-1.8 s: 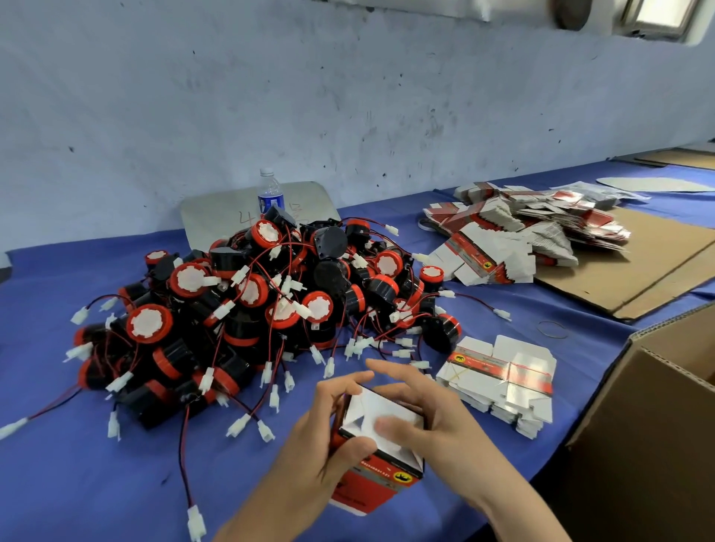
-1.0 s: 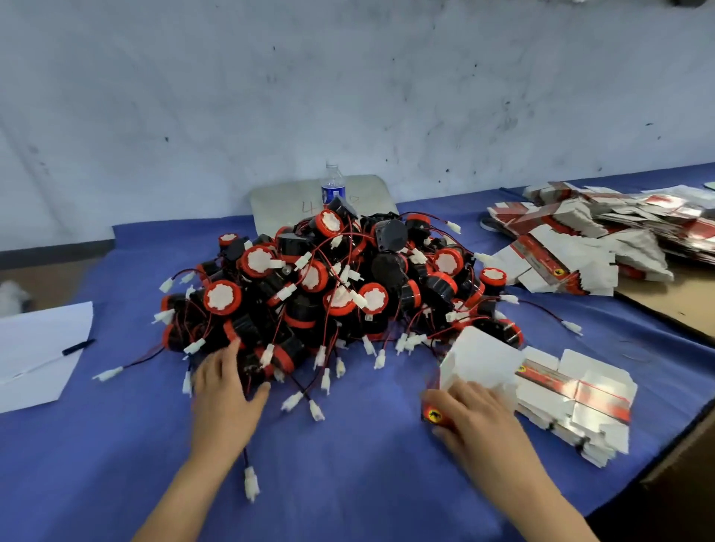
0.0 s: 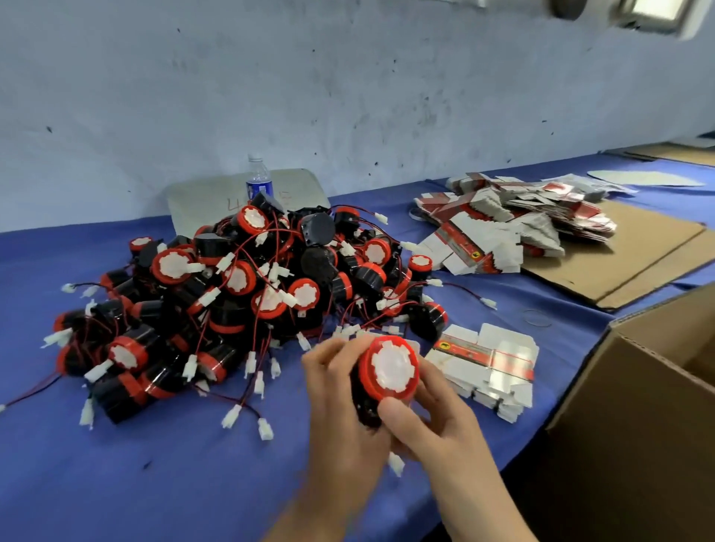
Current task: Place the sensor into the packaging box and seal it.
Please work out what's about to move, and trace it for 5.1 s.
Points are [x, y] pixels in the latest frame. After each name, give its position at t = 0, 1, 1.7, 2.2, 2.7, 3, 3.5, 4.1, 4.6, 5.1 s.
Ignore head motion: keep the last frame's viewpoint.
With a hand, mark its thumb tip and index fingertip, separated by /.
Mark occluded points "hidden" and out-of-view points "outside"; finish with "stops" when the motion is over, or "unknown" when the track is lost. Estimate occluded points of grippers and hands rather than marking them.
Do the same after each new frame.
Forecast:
black and red wired sensor: [384, 378] [371, 386] [374, 391] [374, 385] [367, 385] stops
left hand: [404, 391]/[380, 336] [391, 417]/[356, 341] [392, 421]/[373, 351] [390, 420]/[381, 376] [386, 421]/[377, 365] [388, 420]/[371, 354] [391, 420]/[373, 352] [383, 413]/[390, 373] [384, 409]/[387, 386] [384, 409]/[385, 385]
right hand: [368, 410]/[379, 351] [397, 376]/[390, 357] [403, 377]/[396, 382] [442, 359]/[440, 339] [434, 350]/[427, 328] [403, 385]/[370, 345] [397, 376]/[395, 366] [395, 394]/[390, 389] [416, 358]/[406, 342] [411, 381]/[411, 382]

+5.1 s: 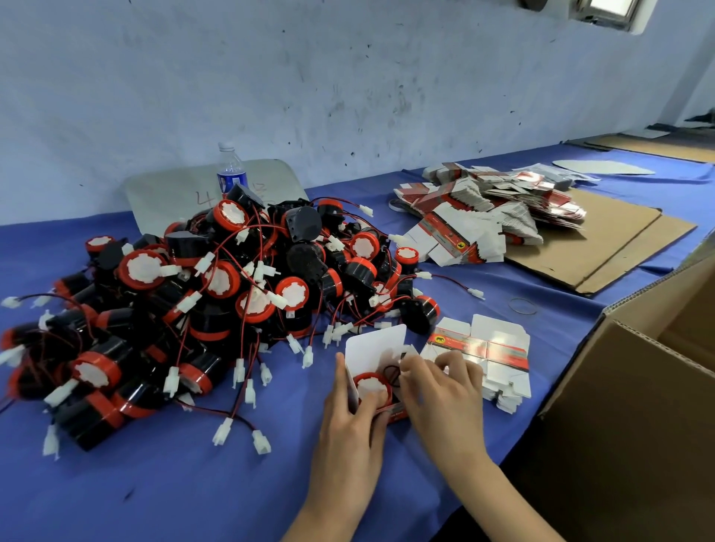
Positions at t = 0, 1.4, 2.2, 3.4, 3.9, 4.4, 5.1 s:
red and white packaging box: [378, 391] [385, 384] [384, 396] [381, 397] [380, 396] [383, 396] [653, 295]
left hand: [386, 410]/[385, 385] [378, 438]/[387, 382] [379, 408]/[388, 392] [362, 395]/[361, 379] [354, 399]/[360, 385] [356, 430]/[361, 399] [425, 378]/[424, 337]
right hand: [412, 379]/[413, 380] [401, 409]/[386, 402] [377, 390]/[373, 362] [377, 396]/[366, 371] [382, 402]/[364, 380] [388, 413]/[365, 380] [689, 299]/[680, 290]

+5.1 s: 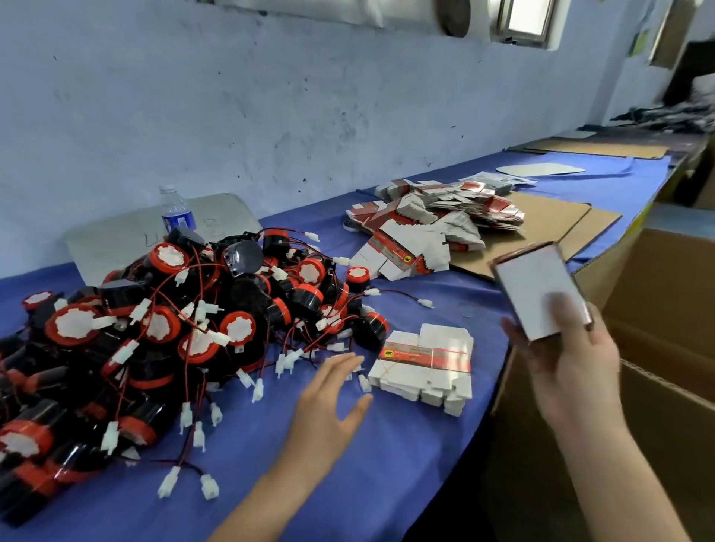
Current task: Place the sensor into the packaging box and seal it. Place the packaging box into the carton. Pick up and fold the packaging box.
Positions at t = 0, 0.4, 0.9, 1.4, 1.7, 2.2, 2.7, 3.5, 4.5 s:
red and white packaging box: [425, 358] [424, 355] [423, 355] [428, 329] [424, 318] [396, 405] [337, 432] [328, 419] [313, 450]
left hand: [368, 395]/[364, 355] [465, 375]/[458, 364] [453, 369]/[448, 366] [405, 340]/[418, 330] [369, 306]/[379, 279] [331, 403]/[348, 384] [343, 464]/[367, 435] [273, 412]/[270, 390] [295, 399]/[280, 359]
right hand: [563, 294]/[564, 285] [530, 336]/[488, 340] [464, 391]/[459, 366] [446, 407]/[432, 370] [420, 414]/[418, 377] [460, 395]/[374, 370] [344, 398]/[381, 357] [342, 402]/[344, 370] [320, 401]/[320, 424]

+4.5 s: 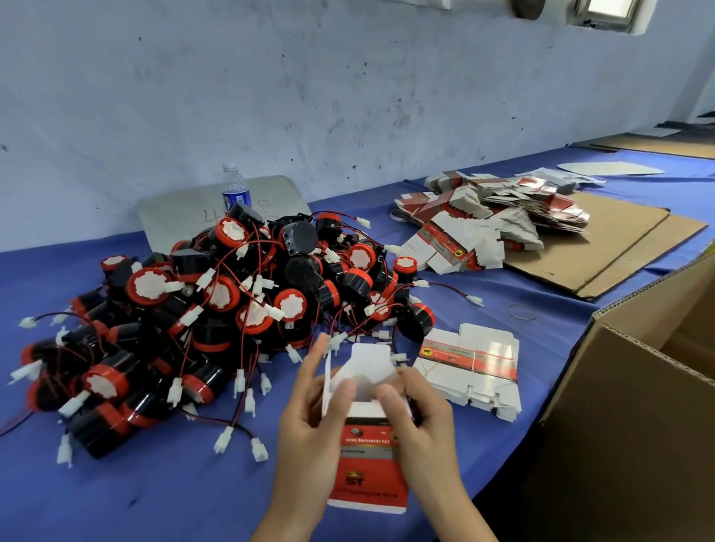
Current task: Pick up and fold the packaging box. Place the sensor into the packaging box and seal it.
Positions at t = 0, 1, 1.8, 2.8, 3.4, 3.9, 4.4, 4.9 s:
red and white packaging box: [366, 430] [374, 461] [391, 387] [373, 405] [370, 414] [367, 393] [372, 395] [373, 395]
black and red wired sensor: [255, 316] [255, 316] [255, 316] [422, 352] [370, 377] [367, 410] [363, 398] [362, 397]
left hand: [352, 378]/[338, 338] [389, 417]/[379, 358] [254, 367]/[242, 328] [337, 389]/[356, 381] [385, 433]/[330, 345] [380, 438]/[387, 382] [378, 414]/[369, 394] [374, 419]/[368, 397]
right hand: [377, 383]/[373, 406] [371, 419]/[352, 371] [375, 410]/[335, 379] [438, 369]/[406, 347] [352, 410]/[379, 375] [367, 420]/[366, 388] [412, 408]/[410, 403] [395, 348]/[396, 330]

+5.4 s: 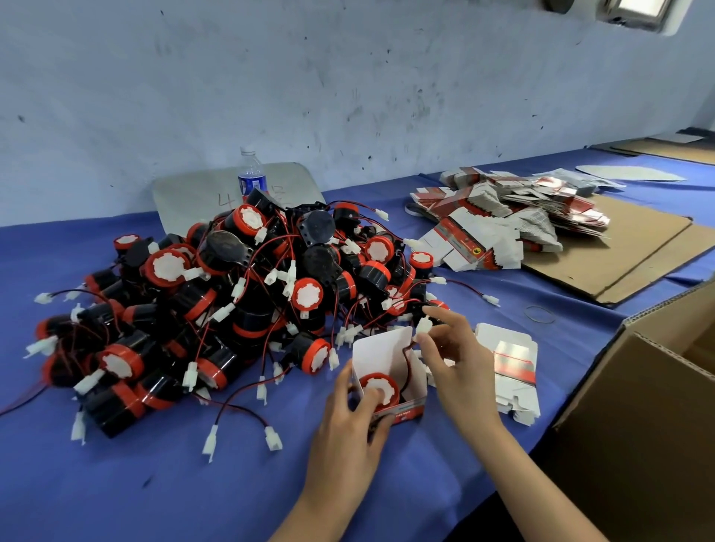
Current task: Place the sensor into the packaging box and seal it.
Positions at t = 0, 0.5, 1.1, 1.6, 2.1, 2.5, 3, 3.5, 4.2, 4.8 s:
red and white packaging box: [390, 389] [387, 386] [392, 380] [397, 380] [398, 386] [400, 384] [402, 392] [399, 394] [397, 405] [395, 403]
black and red wired sensor: [379, 391] [381, 391] [385, 380] [391, 383] [393, 388] [397, 389] hidden hidden hidden hidden
left hand: [392, 412]/[386, 387] [390, 410]/[384, 381] [377, 429]/[389, 397] [398, 440]/[398, 396] [407, 444]/[411, 411] [412, 438]/[413, 406] [414, 438]/[418, 411] [400, 418]/[412, 397] [367, 401]/[381, 392] [364, 411]/[377, 403]
right hand: [417, 335]/[422, 312] [402, 364]/[390, 355] [396, 374]/[390, 369] [410, 392]/[404, 367] [414, 413]/[415, 381] [429, 421]/[422, 375] [448, 321]/[442, 323] [397, 367]/[385, 354] [393, 405]/[384, 379] [401, 418]/[382, 392]

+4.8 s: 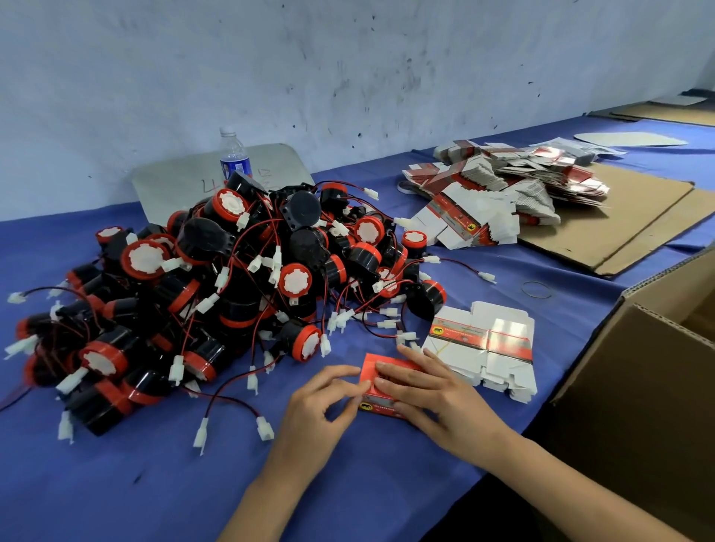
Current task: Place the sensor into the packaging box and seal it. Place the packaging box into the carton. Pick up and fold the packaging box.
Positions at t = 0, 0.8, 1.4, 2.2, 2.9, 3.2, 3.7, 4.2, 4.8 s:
red and white packaging box: [389, 387] [432, 379] hidden hidden hidden hidden hidden hidden hidden
red and white packaging box: [483, 340] [483, 340] [483, 340] [483, 340] [470, 365] [474, 357] [497, 264] [435, 340] [392, 360]
stack of flat packaging boxes: [481, 353] [481, 353] [481, 353] [481, 353] [463, 379] [470, 382] [508, 390] [582, 397] [582, 397]
left hand: [357, 397]/[370, 388] [361, 412]/[352, 354] [325, 390]/[353, 372] [326, 392]/[351, 379] [419, 441]/[450, 419] [492, 465]/[502, 404] [481, 433]/[485, 387] [425, 375]/[427, 347] [395, 406]/[392, 369]
right hand: [395, 402]/[375, 377] [427, 393]/[448, 351] [514, 298]/[514, 278] [551, 359]/[491, 331] [502, 375]/[480, 357] [489, 352]/[481, 341] [544, 234]/[531, 249] [462, 329]/[451, 322] [367, 386]/[411, 273]

